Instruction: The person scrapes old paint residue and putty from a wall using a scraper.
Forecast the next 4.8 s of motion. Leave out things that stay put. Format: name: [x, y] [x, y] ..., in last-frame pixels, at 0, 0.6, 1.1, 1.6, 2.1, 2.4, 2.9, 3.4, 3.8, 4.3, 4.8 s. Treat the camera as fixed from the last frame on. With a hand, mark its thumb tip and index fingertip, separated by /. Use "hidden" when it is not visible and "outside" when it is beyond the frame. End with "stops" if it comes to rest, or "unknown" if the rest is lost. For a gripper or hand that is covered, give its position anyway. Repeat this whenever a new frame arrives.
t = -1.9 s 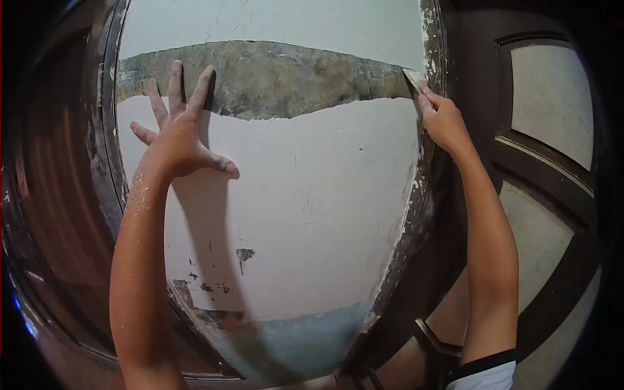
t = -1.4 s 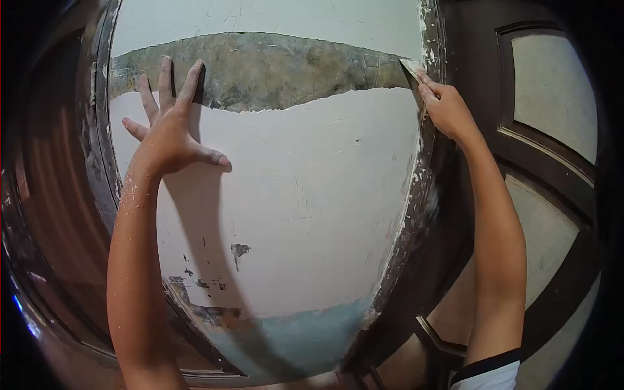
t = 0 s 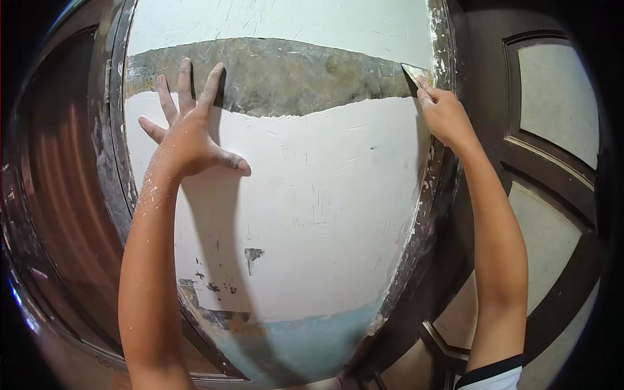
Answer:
metal scraper with wooden handle: [419, 80] [405, 76] [398, 74] [391, 74] [383, 73] [379, 70] [371, 68] [364, 67] [353, 66] [344, 65] [329, 65]
right hand: [421, 91]/[420, 93] [403, 84]/[397, 90] [395, 83]/[393, 83] [392, 82]/[392, 99] [385, 84]/[384, 96] [381, 79]/[384, 98] [370, 80]/[371, 85] [365, 84]/[366, 98] [353, 79]/[352, 94] [344, 74]/[341, 83] [324, 72]/[326, 63]

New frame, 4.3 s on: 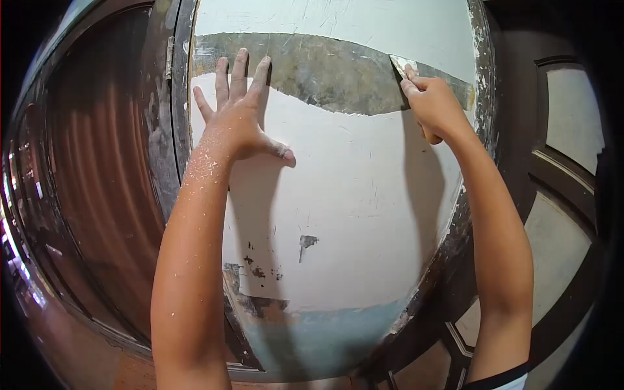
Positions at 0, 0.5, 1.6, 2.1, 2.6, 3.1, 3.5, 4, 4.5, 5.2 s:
metal scraper with wooden handle: [408, 75] [395, 73] [379, 68] [361, 65] [341, 59] [321, 58] [312, 58] [299, 58] [283, 56] [260, 100]
right hand: [409, 83]/[402, 90] [393, 79]/[390, 70] [376, 73]/[375, 71] [360, 70]/[357, 75] [335, 64]/[338, 72] [318, 63]/[325, 72] [311, 65]/[317, 74] [298, 65]/[302, 68] [279, 71]/[287, 62] [257, 85]/[273, 55]

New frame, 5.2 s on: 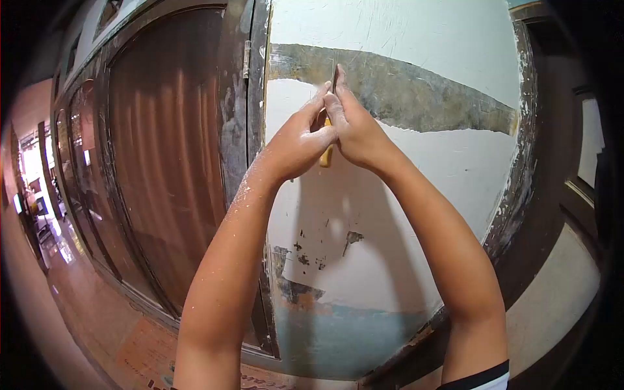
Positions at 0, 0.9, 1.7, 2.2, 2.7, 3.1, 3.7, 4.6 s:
metal scraper with wooden handle: [330, 109] [310, 66] [305, 56] [288, 56] [281, 54] [281, 56] [283, 55] [308, 55]
left hand: [339, 130]/[333, 92] [303, 109]/[308, 75] [294, 90]/[301, 58] [279, 86]/[287, 58] [270, 83]/[279, 58] [271, 88]/[275, 67] [275, 87]/[276, 68] [297, 81]/[298, 59]
right hand: [328, 97]/[341, 70] [425, 76]/[428, 50] [428, 77]/[432, 54] [429, 79]/[433, 56] stops

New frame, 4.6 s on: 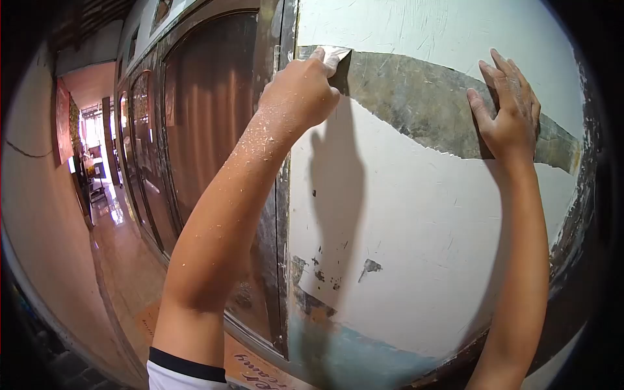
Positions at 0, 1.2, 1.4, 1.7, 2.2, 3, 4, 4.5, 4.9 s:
metal scraper with wooden handle: [333, 59] [357, 63] [360, 63] [366, 67] [380, 69] [412, 75] [442, 78] [430, 140] [333, 183]
left hand: [321, 89]/[325, 65] [340, 97]/[345, 77] [348, 98]/[354, 73] [352, 108]/[357, 89] [374, 104]/[372, 82] [403, 106]/[399, 95] [435, 114]/[432, 96] [413, 194]/[424, 145] [325, 227]/[335, 187]
right hand: [478, 91]/[483, 65] [479, 93]/[485, 68] [479, 91]/[484, 60] [500, 113]/[502, 74] [536, 141]/[539, 105] [535, 138]/[542, 105] [537, 141]/[545, 109] [536, 139]/[543, 108] [538, 137]/[541, 101]

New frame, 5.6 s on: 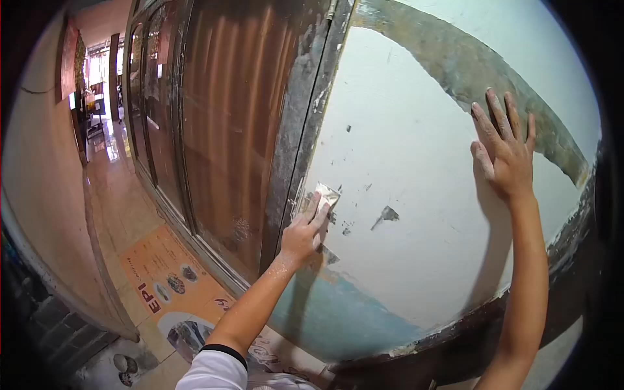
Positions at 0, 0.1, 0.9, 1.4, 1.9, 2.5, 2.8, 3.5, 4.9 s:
metal scraper with wooden handle: [325, 199] [325, 194] [291, 236] [299, 234] [297, 232] [302, 221] [301, 224] [302, 219] [313, 205]
left hand: [311, 228]/[326, 201] [312, 225]/[327, 198] [284, 258]/[293, 241] [284, 258]/[297, 239] [283, 255]/[295, 237] [289, 245]/[300, 228] [288, 247]/[299, 230] [287, 244]/[299, 226] [296, 232]/[310, 213]
right hand: [482, 143]/[475, 107] [480, 139]/[474, 102] [490, 134]/[488, 107] [491, 135]/[491, 110] [450, 165]/[443, 135] [403, 206]/[392, 175] [404, 202]/[395, 175] stops

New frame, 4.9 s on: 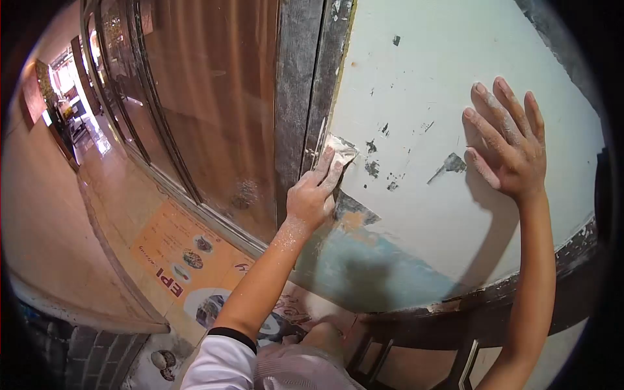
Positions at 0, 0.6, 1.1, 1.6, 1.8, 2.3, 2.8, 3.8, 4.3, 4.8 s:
metal scraper with wooden handle: [339, 152] [341, 151] [335, 163] [339, 152] [336, 157] [323, 191] [326, 188] [328, 178] [322, 189] [331, 175]
left hand: [322, 191]/[337, 164] [326, 187]/[342, 160] [319, 198]/[336, 171] [324, 188]/[341, 160] [323, 193]/[338, 167] [312, 221]/[324, 199] [313, 218]/[326, 195] [317, 207]/[330, 183] [311, 216]/[323, 194] [319, 208]/[331, 184]

